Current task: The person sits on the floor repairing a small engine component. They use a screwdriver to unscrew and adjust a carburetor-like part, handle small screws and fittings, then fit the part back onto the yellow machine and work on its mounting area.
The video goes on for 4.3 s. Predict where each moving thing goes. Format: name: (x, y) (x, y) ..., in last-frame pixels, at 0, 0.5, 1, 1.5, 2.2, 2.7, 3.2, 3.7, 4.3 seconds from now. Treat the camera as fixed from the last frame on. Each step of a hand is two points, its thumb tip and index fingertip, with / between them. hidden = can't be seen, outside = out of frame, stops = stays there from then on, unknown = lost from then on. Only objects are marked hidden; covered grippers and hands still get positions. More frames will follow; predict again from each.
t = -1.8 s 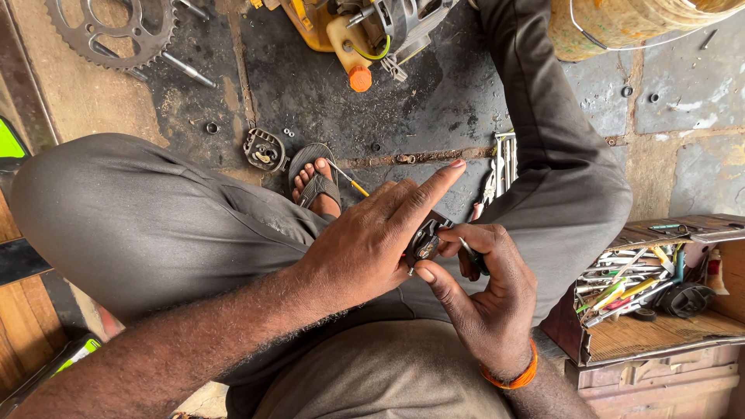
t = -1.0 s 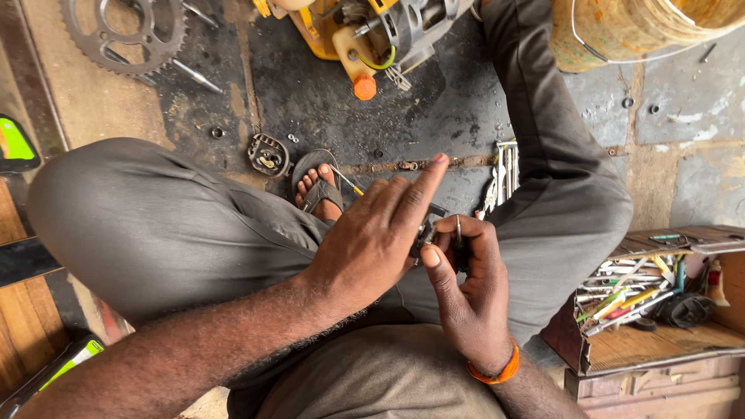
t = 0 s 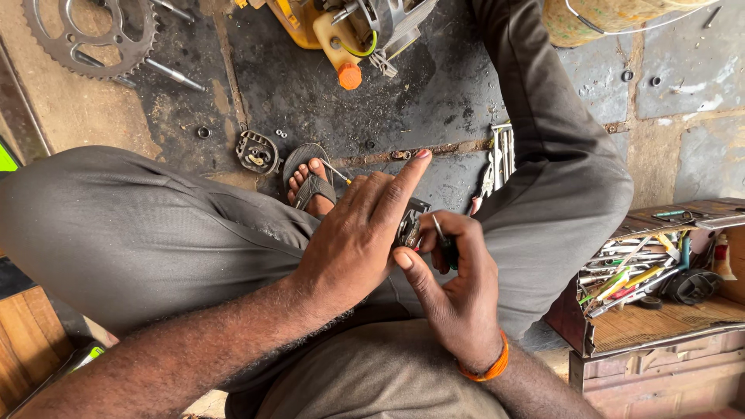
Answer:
small green-handled screwdriver: (446, 244) (447, 254) (444, 219) (472, 218) (464, 255) (457, 257) (442, 252) (427, 254) (431, 255)
left hand: (400, 228)/(420, 155) (404, 243)/(423, 173) (399, 226)/(416, 150) (430, 239)/(426, 171) (423, 260)/(446, 202) (417, 256)/(437, 193) (423, 252)/(430, 187) (418, 248)/(411, 187) (419, 250)/(410, 197)
right hand: (396, 253)/(428, 225) (396, 253)/(424, 235) (429, 231)/(422, 219) (459, 232)/(459, 205) (456, 269)/(459, 243) (446, 269)/(451, 242) (445, 261)/(449, 253) (432, 261)/(432, 258) (441, 266)/(441, 267)

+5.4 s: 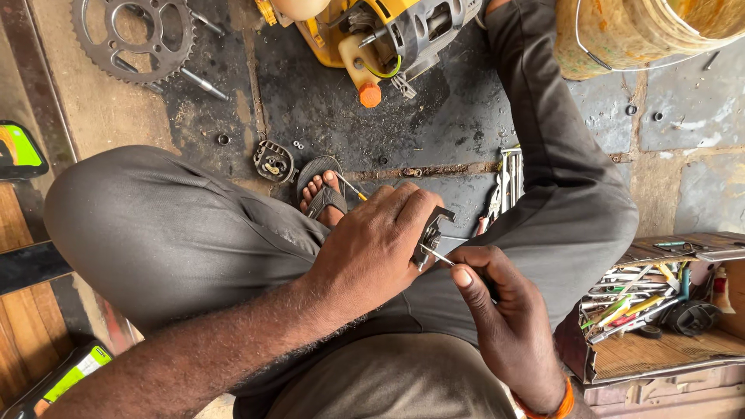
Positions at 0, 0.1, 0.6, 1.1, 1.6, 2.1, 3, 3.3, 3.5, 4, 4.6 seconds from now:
small black and metal carburetor: (430, 237) (431, 239) (439, 245) (452, 252) (450, 257) (439, 256) (436, 243) (439, 250) (440, 254) (436, 240) (435, 243)
small green-handled screwdriver: (451, 264) (451, 264) (463, 267) (479, 254) (472, 257) (463, 244) (480, 261) (474, 265) (473, 268) (470, 247) (467, 239)
left hand: (432, 255)/(432, 205) (423, 258)/(435, 204) (424, 245)/(434, 212) (447, 262)/(467, 183) (435, 258)/(457, 205) (424, 244)/(451, 184) (439, 267)/(458, 187) (438, 269)/(450, 223) (426, 268)/(441, 230) (428, 262)/(439, 201) (435, 274)/(440, 209)
right hand: (457, 276)/(452, 265) (458, 273)/(453, 262) (470, 278)/(467, 262) (436, 273)/(458, 223) (442, 265)/(454, 227) (453, 250)/(443, 253) (440, 271)/(453, 238) (438, 269)/(457, 244) (442, 263)/(457, 251) (448, 248)/(446, 243) (452, 250)/(442, 241)

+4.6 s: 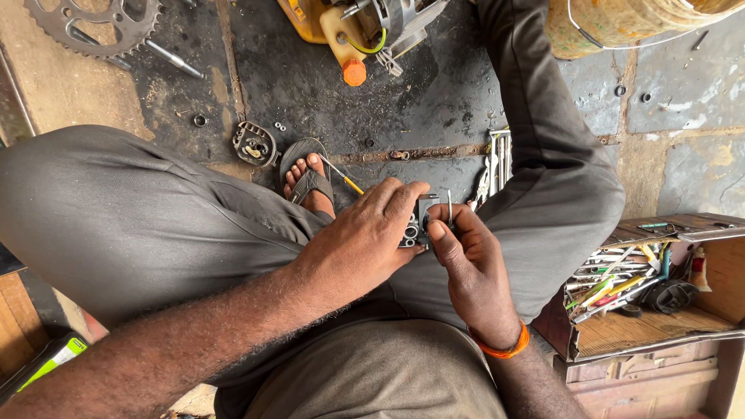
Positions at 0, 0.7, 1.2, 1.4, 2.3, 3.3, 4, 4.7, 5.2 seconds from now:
small black and metal carburetor: (418, 221) (372, 148) (378, 150) (383, 135) (364, 168) (373, 191) (376, 192) (367, 183) (367, 183)
small green-handled screwdriver: (451, 216) (480, 123) hidden hidden (452, 154) (432, 209) (425, 204) (452, 191) (456, 213)
left hand: (418, 252)/(423, 185) (388, 150)/(389, 132) (368, 125)/(400, 133) (363, 104)/(401, 127) (352, 121)/(384, 157) (368, 170)/(371, 164) (371, 169)/(377, 172) (356, 156)/(381, 172) (377, 178)/(387, 174)
right hand: (435, 228)/(426, 219) (462, 129)/(459, 131) (415, 136)/(416, 125) (413, 132)/(414, 124) (441, 151)/(429, 143) (396, 207)/(393, 194) (385, 208)/(392, 193) (449, 198)/(440, 176) (443, 228)/(451, 199)

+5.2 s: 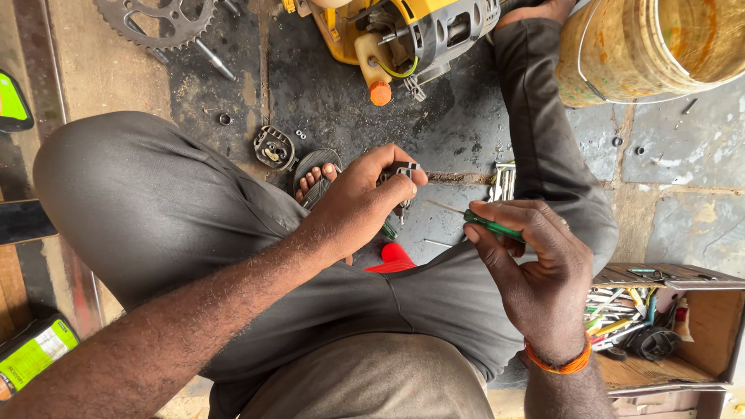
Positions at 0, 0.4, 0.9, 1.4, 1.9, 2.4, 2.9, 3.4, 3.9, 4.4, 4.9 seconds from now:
small black and metal carburetor: (398, 189) (403, 192) (404, 191) (404, 191) (408, 191) (406, 189) (407, 190) (410, 195) stops
small green-handled screwdriver: (482, 221) (474, 221) (477, 221) (478, 221) (475, 221) (467, 225) (465, 227) (446, 225) (452, 230) (460, 228) (447, 229)
left hand: (410, 185)/(417, 183) (415, 189)/(421, 189) (417, 194)/(419, 186) (418, 196)/(421, 188) (422, 185)/(422, 180) (423, 192)/(420, 181) (426, 193)/(419, 180) (428, 201)/(422, 184) stops
right hand: (468, 234)/(479, 208) (462, 235)/(472, 208) (460, 234)/(473, 207) (462, 234)/(475, 208) (463, 233)/(477, 214) (456, 237)/(472, 223) (450, 233)/(460, 222) (446, 238)/(447, 222) (446, 233)/(451, 229) (441, 220)/(436, 224) (442, 236)/(446, 225)

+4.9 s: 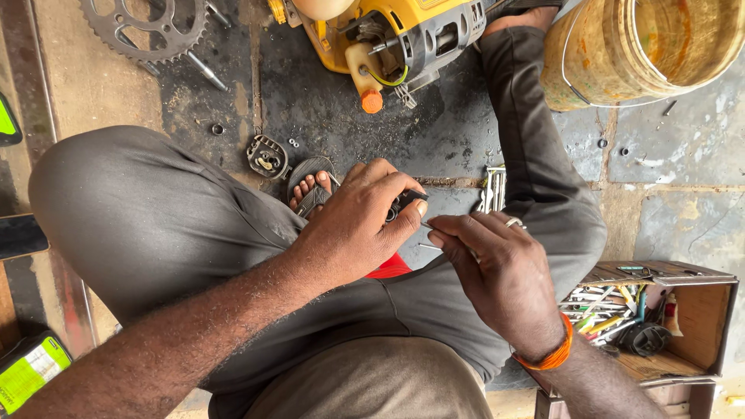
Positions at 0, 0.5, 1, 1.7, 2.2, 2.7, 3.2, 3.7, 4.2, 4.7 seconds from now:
small black and metal carburetor: (405, 205) (402, 193) (383, 194) (350, 205) (416, 126) (435, 98) (430, 98) (417, 103) (412, 105) (407, 105)
small green-handled screwdriver: (442, 234) (442, 223) (439, 229) (405, 239) (464, 178) (466, 146) (455, 146) (440, 145) (440, 146) (434, 147)
left hand: (420, 210)/(415, 194) (414, 199)/(412, 183) (397, 201)/(397, 181) (365, 217)/(375, 188) (430, 132)/(435, 104) (452, 102)/(453, 83) (448, 101)/(449, 86) (431, 110)/(435, 89) (428, 112)/(432, 90) (422, 109)/(426, 92)
right hand: (437, 241)/(441, 230) (429, 230)/(435, 221) (415, 230)/(421, 219) (401, 231)/(390, 239) (454, 151)/(433, 166) (468, 132)/(449, 142) (457, 137)/(446, 153) (445, 153)/(440, 151) (445, 143)/(433, 158) (446, 148)/(438, 144)

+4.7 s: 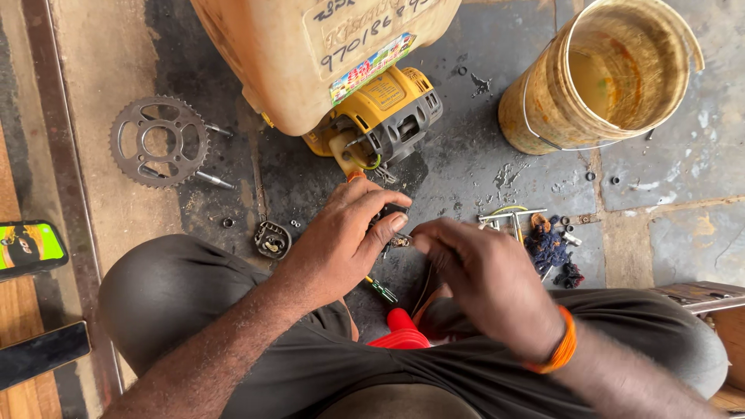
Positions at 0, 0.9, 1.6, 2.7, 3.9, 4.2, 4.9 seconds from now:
small black and metal carburetor: (390, 216) (390, 218) (386, 214) (386, 224) (388, 227) (388, 229) (390, 233)
small green-handled screwdriver: (419, 242) (437, 245) (416, 245) (420, 247) (436, 261) (421, 255) (430, 264)
left hand: (401, 220)/(404, 202) (402, 223)/(403, 204) (399, 220)/(400, 201) (400, 226)/(401, 207) (402, 230)/(400, 211) (400, 231)/(396, 215) (402, 234)/(398, 221)
right hand: (428, 244)/(423, 237) (422, 260)/(420, 241) (422, 262)/(414, 240) (419, 242)/(413, 250) (421, 257)/(424, 251) (415, 248)/(404, 257) (413, 267)/(417, 260)

